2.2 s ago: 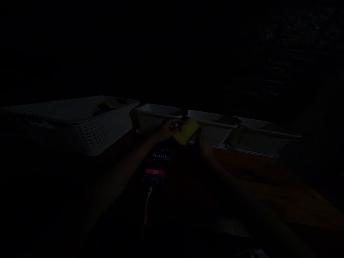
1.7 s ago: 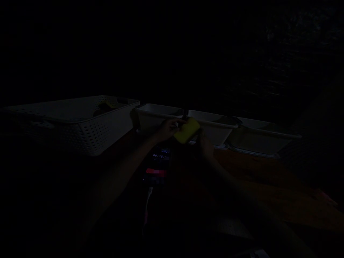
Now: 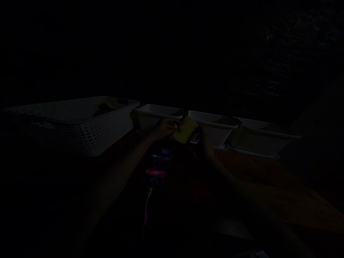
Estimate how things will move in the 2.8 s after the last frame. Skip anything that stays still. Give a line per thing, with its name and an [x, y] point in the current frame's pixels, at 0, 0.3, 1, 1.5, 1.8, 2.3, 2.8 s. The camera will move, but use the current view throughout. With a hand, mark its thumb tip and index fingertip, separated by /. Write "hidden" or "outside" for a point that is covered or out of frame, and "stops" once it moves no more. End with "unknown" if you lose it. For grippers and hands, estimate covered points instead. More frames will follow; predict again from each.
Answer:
yellow sponge: [185, 130] [186, 130] [185, 129] [183, 134] [181, 138] [184, 136] [192, 131]
left hand: [178, 129]/[181, 124] [178, 129]/[182, 124] [176, 127]/[182, 121] [182, 126]/[183, 123] [184, 131]/[184, 126] [182, 126]/[182, 129] [186, 142]/[185, 118]
right hand: [190, 143]/[195, 132] [190, 143]/[195, 131] [184, 141]/[195, 122] [188, 137]/[193, 132] [191, 134]/[190, 133] [199, 130]/[195, 134] [205, 130]/[204, 130]

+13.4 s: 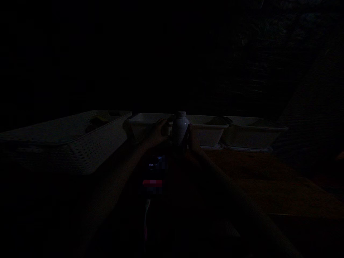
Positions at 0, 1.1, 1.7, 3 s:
left hand: [172, 136]/[172, 121] [172, 135]/[172, 127] stops

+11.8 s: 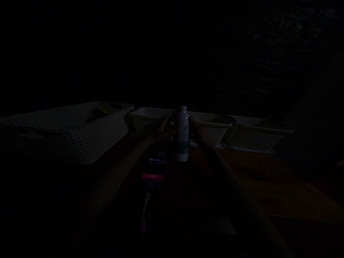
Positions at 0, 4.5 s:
left hand: [179, 130]/[176, 116] [177, 129]/[176, 109]

